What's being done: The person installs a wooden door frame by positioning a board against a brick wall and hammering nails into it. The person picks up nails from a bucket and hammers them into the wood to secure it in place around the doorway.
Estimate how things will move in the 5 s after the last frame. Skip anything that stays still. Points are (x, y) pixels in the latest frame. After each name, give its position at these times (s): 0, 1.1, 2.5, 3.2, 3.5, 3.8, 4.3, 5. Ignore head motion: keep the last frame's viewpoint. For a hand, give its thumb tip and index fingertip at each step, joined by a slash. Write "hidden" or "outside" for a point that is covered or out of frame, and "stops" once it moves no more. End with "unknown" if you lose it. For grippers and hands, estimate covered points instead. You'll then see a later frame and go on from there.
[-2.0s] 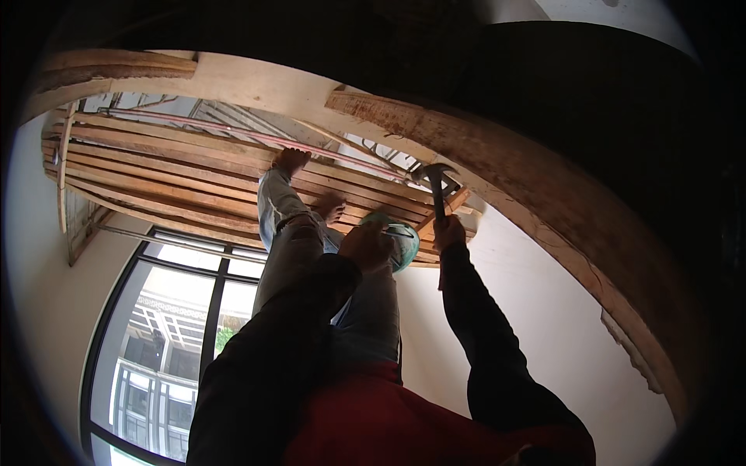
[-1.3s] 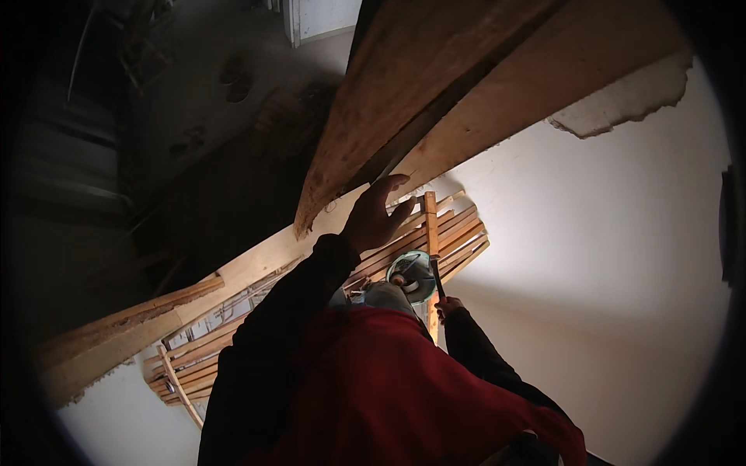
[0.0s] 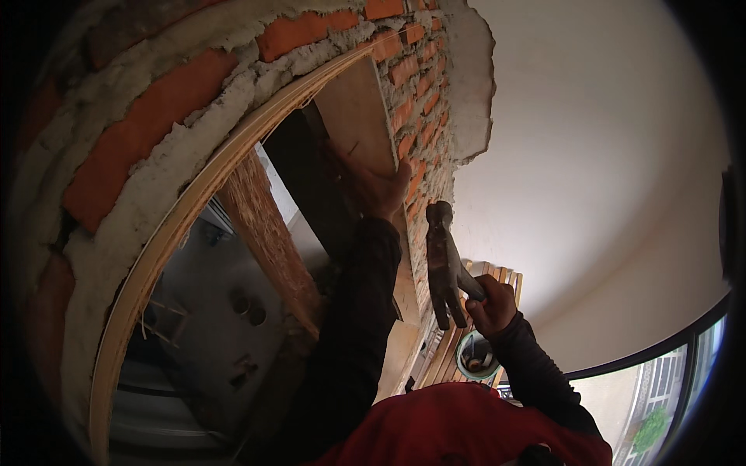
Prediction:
claw hammer with orange grip: (464, 280) (379, 137) (410, 289) (414, 298) (410, 292) (405, 262) (391, 227) (398, 226)
long plywood board: (367, 163) (374, 150) (382, 179) (346, 207) (350, 196) (358, 154) (368, 142) (372, 144)
left hand: (406, 162)/(330, 140) (416, 159)/(329, 137) (397, 167)/(328, 133) (362, 210)/(344, 195) (370, 197)/(336, 175) (398, 172)/(323, 146) (407, 164)/(328, 141) (406, 170)/(328, 150)
right hand: (461, 303)/(471, 288) (386, 156)/(415, 150) (416, 302)/(429, 287) (426, 305)/(429, 289) (424, 301)/(426, 283) (416, 280)/(423, 258) (399, 248)/(425, 236) (401, 247)/(428, 238)

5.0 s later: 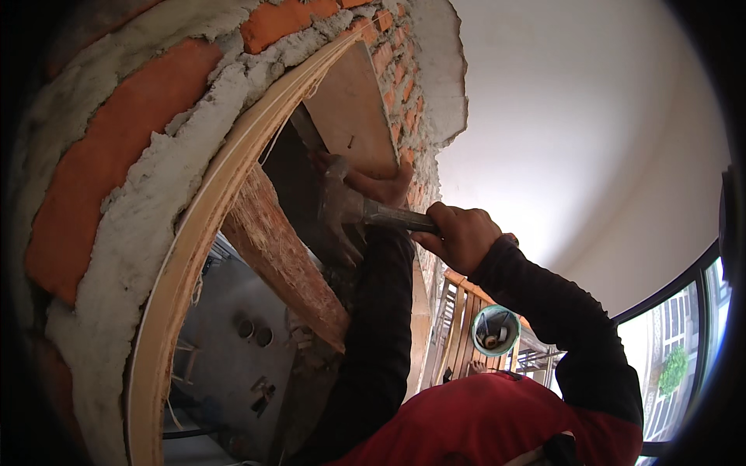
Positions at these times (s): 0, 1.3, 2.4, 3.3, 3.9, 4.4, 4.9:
claw hammer with orange grip: (408, 220) (412, 189) (525, 354) (498, 361) (472, 341) (487, 328) (490, 323)
long plywood board: (364, 140) (368, 145) (395, 223) (395, 280) (414, 276) (419, 291) (423, 303)
left hand: (402, 161)/(319, 153) (407, 161)/(324, 149) (388, 193)/(318, 185) (389, 265)/(366, 256) (409, 247)/(393, 230) unknown
right hand: (416, 241)/(440, 227) (420, 205)/(442, 194) (518, 364)/(522, 375) (493, 369)/(497, 371) (468, 347)/(470, 346) (485, 332)/(484, 330) (486, 335)/(487, 331)

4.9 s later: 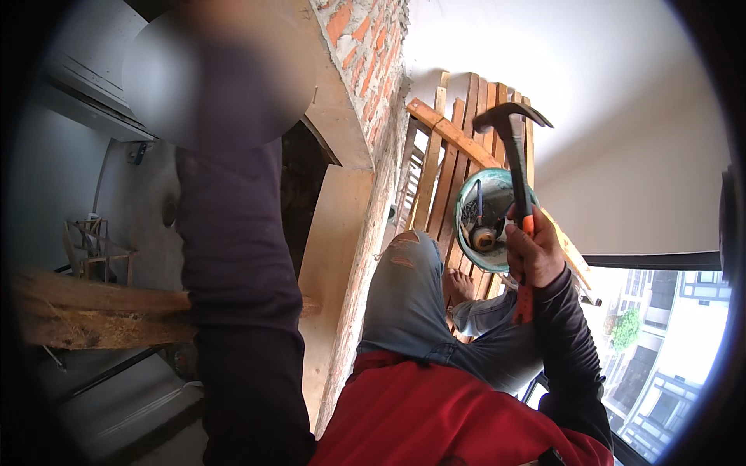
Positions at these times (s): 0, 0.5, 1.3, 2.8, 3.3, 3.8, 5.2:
claw hammer with orange grip: (522, 198) (415, 198) (412, 169) (376, 155) (356, 142) (384, 139) (362, 128)
long plywood board: (321, 93) (323, 76) (317, 48) (292, 6) outside outside outside
right hand: (509, 228)/(511, 219) (434, 209)/(435, 189) (415, 193)/(435, 178) (392, 163)/(400, 145) (373, 153)/(390, 129) (391, 160)/(417, 151) (365, 143)/(398, 139)

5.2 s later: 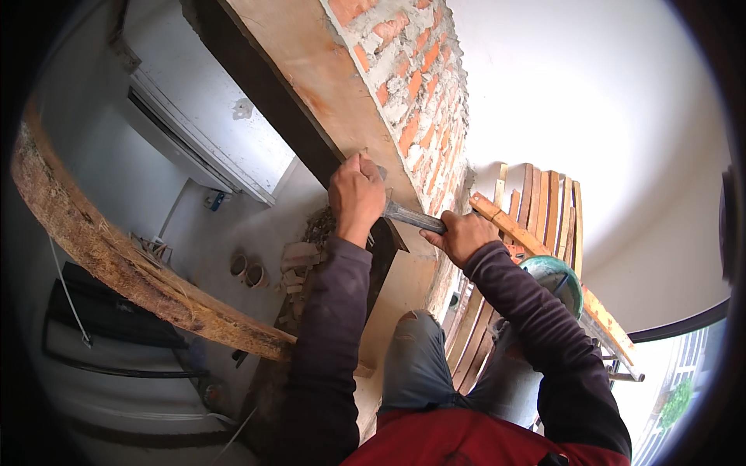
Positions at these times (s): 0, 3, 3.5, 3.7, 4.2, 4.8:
left hand: (364, 158)/(362, 163) (357, 157)/(354, 168) (340, 155)/(343, 170) (351, 150)/(355, 169) (355, 148)/(354, 165) (358, 154)/(359, 166)

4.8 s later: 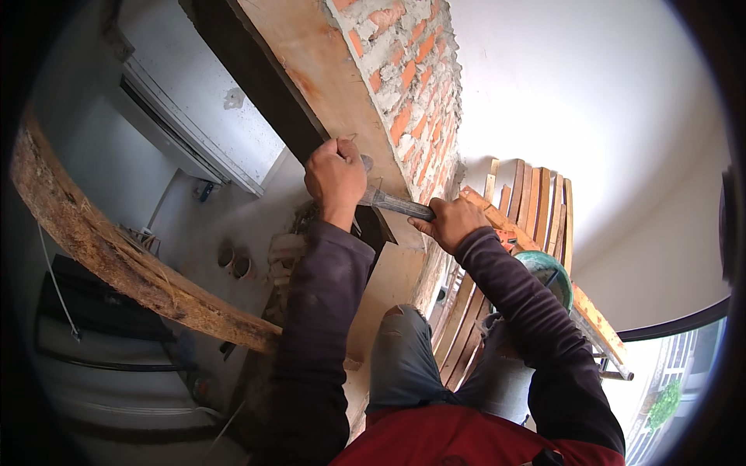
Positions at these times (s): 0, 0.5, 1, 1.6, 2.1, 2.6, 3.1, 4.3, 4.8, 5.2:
claw hammer with orange grip: (417, 211) (414, 211) (417, 211) (424, 217) (445, 229) (434, 223) (492, 212) (647, 294) (645, 293) (642, 289)
left hand: (347, 141)/(348, 154) (344, 139)/(342, 152) (348, 145)/(348, 156) (343, 140)/(345, 154) (348, 144)/(351, 157) (348, 145)/(355, 150) (346, 118)/(357, 126) (523, 297)/(520, 297) (525, 292)/(522, 294) (530, 296)/(526, 292)
right hand: (414, 221)/(440, 218) (412, 222)/(437, 219) (410, 222)/(435, 218) (423, 228)/(446, 224) (443, 243)/(468, 242) (436, 235)/(459, 231) (493, 232)/(503, 232) (641, 303)/(630, 314) (637, 304)/(628, 313) (637, 297)/(627, 307)

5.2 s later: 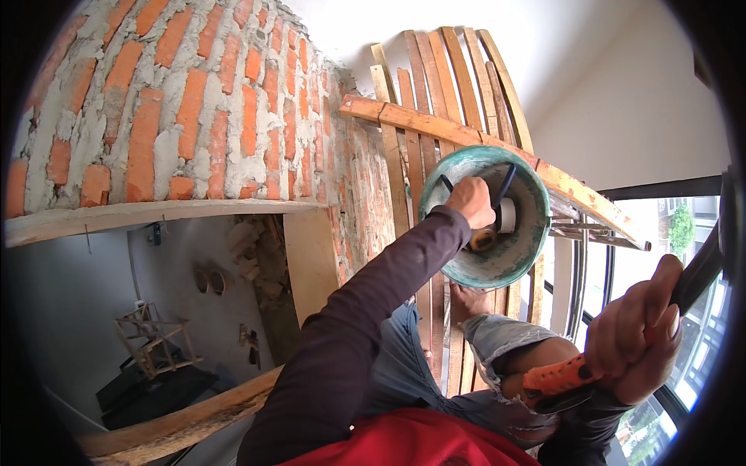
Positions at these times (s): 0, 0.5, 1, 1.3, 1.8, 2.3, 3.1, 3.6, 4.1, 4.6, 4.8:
claw hammer with orange grip: (692, 280) (650, 217) (466, 155) (522, 173) (506, 199) (449, 220) (519, 199) (396, 234) (349, 258) (353, 252) (352, 251)
small steel nail: hidden (373, 229) (285, 220) hidden hidden hidden hidden hidden hidden hidden hidden
left hand: (488, 207)/(481, 203) (378, 236)/(378, 234) (289, 217)/(286, 214) (275, 226)/(276, 225) (275, 230)/(271, 228) (280, 238)/(275, 232) (295, 237)/(297, 237) (305, 222)/(302, 221) (308, 212)/(306, 210) stops
right hand: (681, 307)/(659, 313) (622, 243)/(607, 258) (435, 195)/(453, 209) (490, 215)/(504, 224) (484, 225)/(501, 231) (449, 238)/(460, 230) (509, 211)/(530, 211) (422, 237)/(430, 222) (357, 265)/(371, 247) (360, 259)/(374, 240) (361, 257)/(376, 240)

